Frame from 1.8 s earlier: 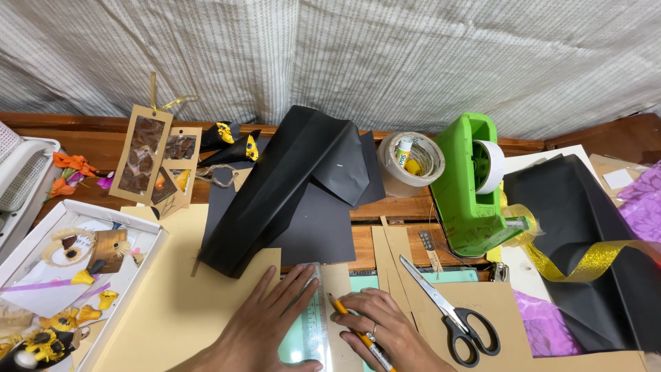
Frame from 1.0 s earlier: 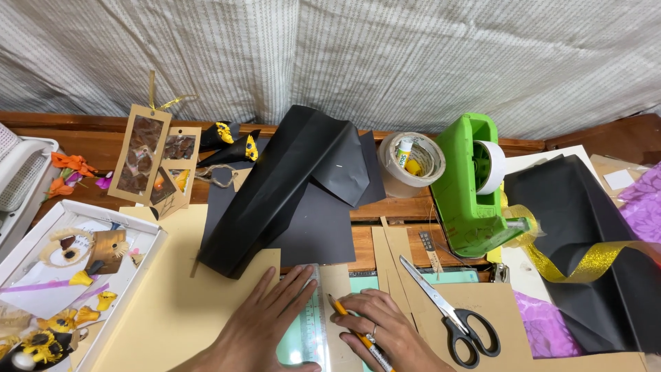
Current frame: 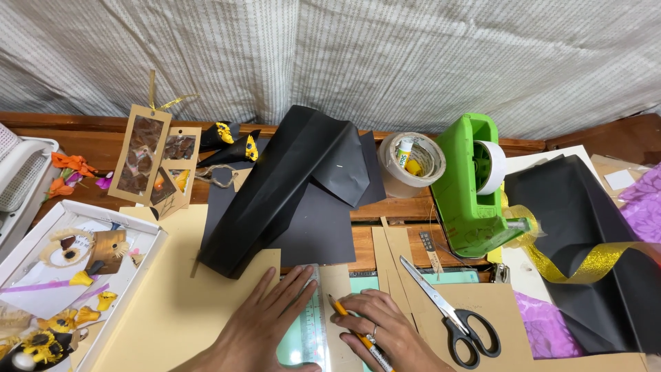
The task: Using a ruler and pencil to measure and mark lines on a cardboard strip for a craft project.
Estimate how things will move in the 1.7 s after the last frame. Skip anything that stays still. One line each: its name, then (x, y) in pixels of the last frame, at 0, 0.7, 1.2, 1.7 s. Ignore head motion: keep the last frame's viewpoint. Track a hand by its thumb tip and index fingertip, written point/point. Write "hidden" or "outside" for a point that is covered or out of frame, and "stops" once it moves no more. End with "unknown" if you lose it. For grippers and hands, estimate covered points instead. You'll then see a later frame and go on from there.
yellow pencil: (362, 336) (372, 321) stops
right hand: (341, 335)/(333, 322) (346, 299)/(346, 299) (346, 301)/(345, 302) (345, 301)/(348, 308)

